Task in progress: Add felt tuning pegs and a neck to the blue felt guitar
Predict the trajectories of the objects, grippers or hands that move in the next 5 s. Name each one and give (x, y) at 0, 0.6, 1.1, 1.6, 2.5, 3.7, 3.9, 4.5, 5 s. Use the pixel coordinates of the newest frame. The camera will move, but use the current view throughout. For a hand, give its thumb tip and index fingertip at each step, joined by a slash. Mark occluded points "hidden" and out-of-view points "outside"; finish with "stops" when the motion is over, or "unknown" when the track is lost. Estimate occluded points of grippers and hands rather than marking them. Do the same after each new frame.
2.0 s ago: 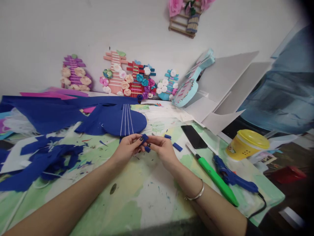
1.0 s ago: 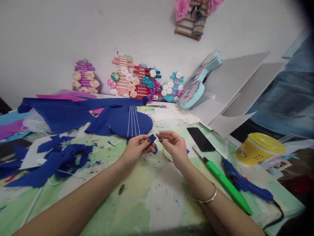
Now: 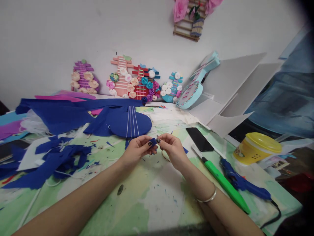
left hand: (155, 141)/(155, 142) (158, 143)/(157, 144) (161, 146)/(159, 146) (157, 142)/(154, 141) (152, 146)/(156, 141) (150, 139)/(149, 137) (151, 137)/(149, 134) (152, 153)/(149, 143) (122, 137)/(127, 137)
right hand: (158, 139)/(159, 140) (162, 136)/(162, 141) (160, 140)/(162, 146) (170, 136)/(164, 136) (165, 138)/(162, 134) (166, 134)/(168, 138) (170, 131)/(172, 137) stops

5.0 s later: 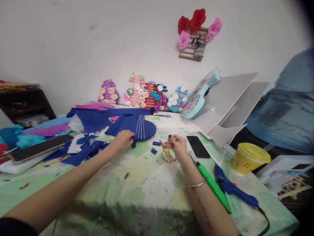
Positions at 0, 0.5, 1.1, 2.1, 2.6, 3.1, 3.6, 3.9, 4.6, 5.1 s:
blue felt guitar with white strings: (140, 128) (140, 128) (141, 123) (144, 151) (136, 140) (129, 163) (121, 186) (128, 184) (132, 178) (135, 180)
blue hot glue gun: (229, 186) (229, 186) (229, 186) (229, 186) (229, 186) (229, 186) (230, 187) (229, 187) (246, 178) (215, 137)
left hand: (131, 138)/(135, 139) (121, 126)/(119, 124) (131, 126)/(126, 125) (121, 155)/(120, 148) (134, 113)/(133, 106) unknown
right hand: (167, 136)/(169, 139) (165, 139)/(167, 139) (165, 138)/(169, 141) (165, 140)/(164, 141) (160, 135)/(159, 136) (174, 132)/(172, 131) (250, 202)/(238, 186) (245, 202)/(234, 185) (232, 179)/(239, 180) (198, 143)/(201, 143)

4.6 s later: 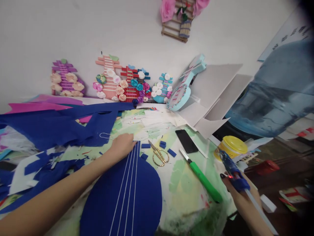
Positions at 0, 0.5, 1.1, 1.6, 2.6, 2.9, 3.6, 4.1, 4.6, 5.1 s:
blue hot glue gun: (234, 173) (214, 145) (166, 133) (165, 136) (161, 139) (158, 142) (154, 146) stops
small blue felt tuning peg: (162, 144) (164, 144) (137, 143) (135, 148) (134, 149) (128, 143) (127, 143) (126, 142) stops
left hand: (140, 143)/(134, 145) (161, 143)/(165, 145) (139, 146)/(139, 139) (135, 151)/(135, 148) (136, 155)/(135, 146) (130, 147)/(128, 140) (127, 145)/(126, 138) stops
right hand: (222, 176)/(226, 173) (197, 153)/(199, 150) (151, 145)/(158, 137) (153, 144)/(156, 142) (150, 153)/(153, 147) (150, 151)/(151, 152) (147, 155)/(150, 157) stops

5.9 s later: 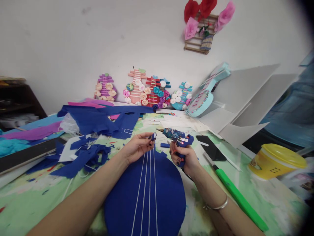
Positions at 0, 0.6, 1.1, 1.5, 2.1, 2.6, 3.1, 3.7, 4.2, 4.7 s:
blue hot glue gun: (179, 138) (175, 140) (179, 138) (175, 140) (176, 141) (174, 142) (237, 166) (251, 183) stops
small blue felt tuning peg: (154, 136) (152, 136) (154, 137) (153, 136) (151, 131) (149, 130) (143, 127) (141, 130) stops
left hand: (153, 141)/(153, 134) (152, 139)/(153, 133) (154, 141)/(154, 135) (154, 140)/(154, 133) (152, 133)/(149, 129) (150, 133)/(149, 130) (144, 128)/(142, 125) (142, 132)/(140, 128) stops
right hand: (174, 146)/(176, 152) (170, 147)/(172, 154) (175, 144)/(175, 152) (172, 146)/(171, 153) (168, 148)/(172, 148) (172, 148)/(174, 149) (245, 174)/(239, 168) unknown

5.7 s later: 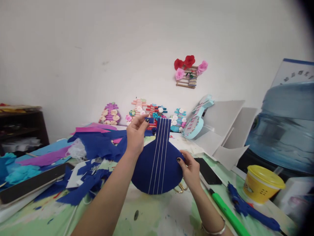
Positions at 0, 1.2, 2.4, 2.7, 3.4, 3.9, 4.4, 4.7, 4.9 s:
left hand: (150, 120)/(149, 115) (154, 122)/(152, 117) stops
right hand: (179, 157)/(177, 153) (179, 158)/(178, 154) (179, 158)/(178, 151) (179, 159)/(177, 151) (180, 159)/(177, 151) (180, 160)/(177, 152) (174, 137)/(173, 127) (168, 127)/(168, 116) (169, 128)/(167, 117)

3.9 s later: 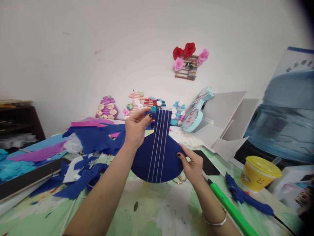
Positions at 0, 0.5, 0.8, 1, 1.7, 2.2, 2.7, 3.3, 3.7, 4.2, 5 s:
blue felt guitar with white strings: (158, 153) (155, 155) (154, 156) (154, 156) stops
right hand: (179, 153)/(176, 145) (173, 130)/(172, 120) (166, 119)/(167, 108) (167, 120)/(165, 109) stops

